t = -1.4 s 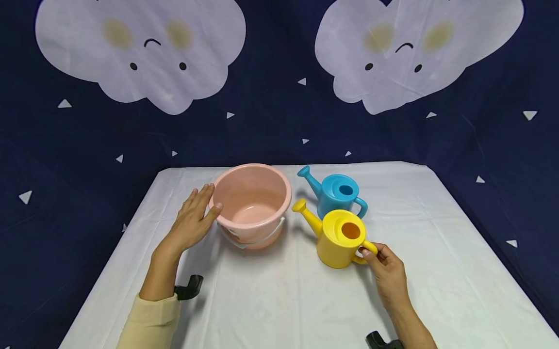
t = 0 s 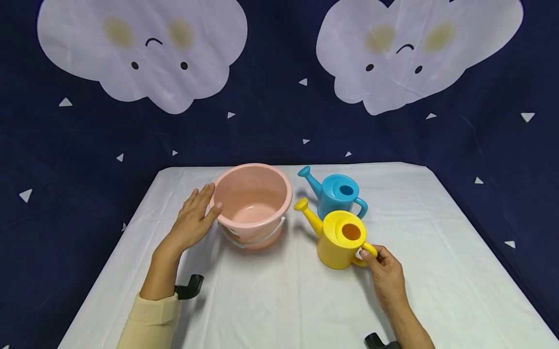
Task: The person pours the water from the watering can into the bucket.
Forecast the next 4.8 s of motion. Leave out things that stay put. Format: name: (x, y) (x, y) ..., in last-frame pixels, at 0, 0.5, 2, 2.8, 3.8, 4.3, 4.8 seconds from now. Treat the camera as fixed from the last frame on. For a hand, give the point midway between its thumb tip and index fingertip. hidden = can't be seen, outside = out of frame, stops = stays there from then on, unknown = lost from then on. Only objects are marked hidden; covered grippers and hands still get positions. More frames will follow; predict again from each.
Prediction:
yellow watering can: (341, 241) (341, 241) (339, 239) (342, 237) (351, 229) (353, 226) (354, 223)
right hand: (364, 250) (364, 251) (363, 250) (367, 248) (380, 241) (384, 237) (384, 232)

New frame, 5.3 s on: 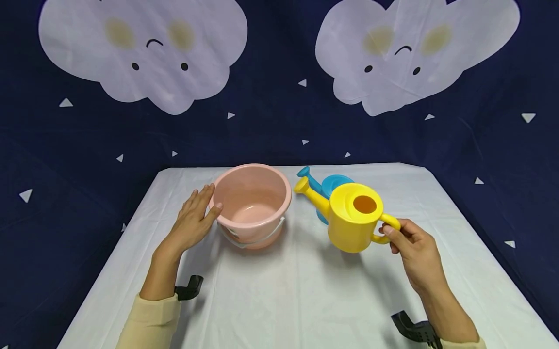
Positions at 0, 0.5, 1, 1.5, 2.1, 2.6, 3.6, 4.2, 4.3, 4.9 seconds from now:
yellow watering can: (353, 219) (349, 213) (347, 207) (344, 203) (338, 197) (337, 192) (333, 183) (330, 178) stops
right hand: (384, 227) (381, 219) (378, 212) (376, 203) (369, 194) (367, 187) (362, 171) (356, 164) (355, 162) (351, 158)

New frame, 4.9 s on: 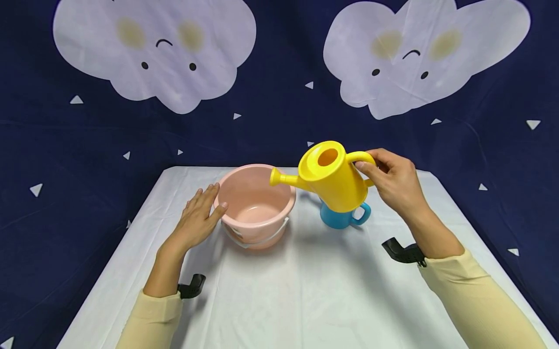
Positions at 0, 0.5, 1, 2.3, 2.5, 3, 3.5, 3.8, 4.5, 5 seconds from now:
right hand: (357, 161) (354, 156) (352, 153) (347, 146) stops

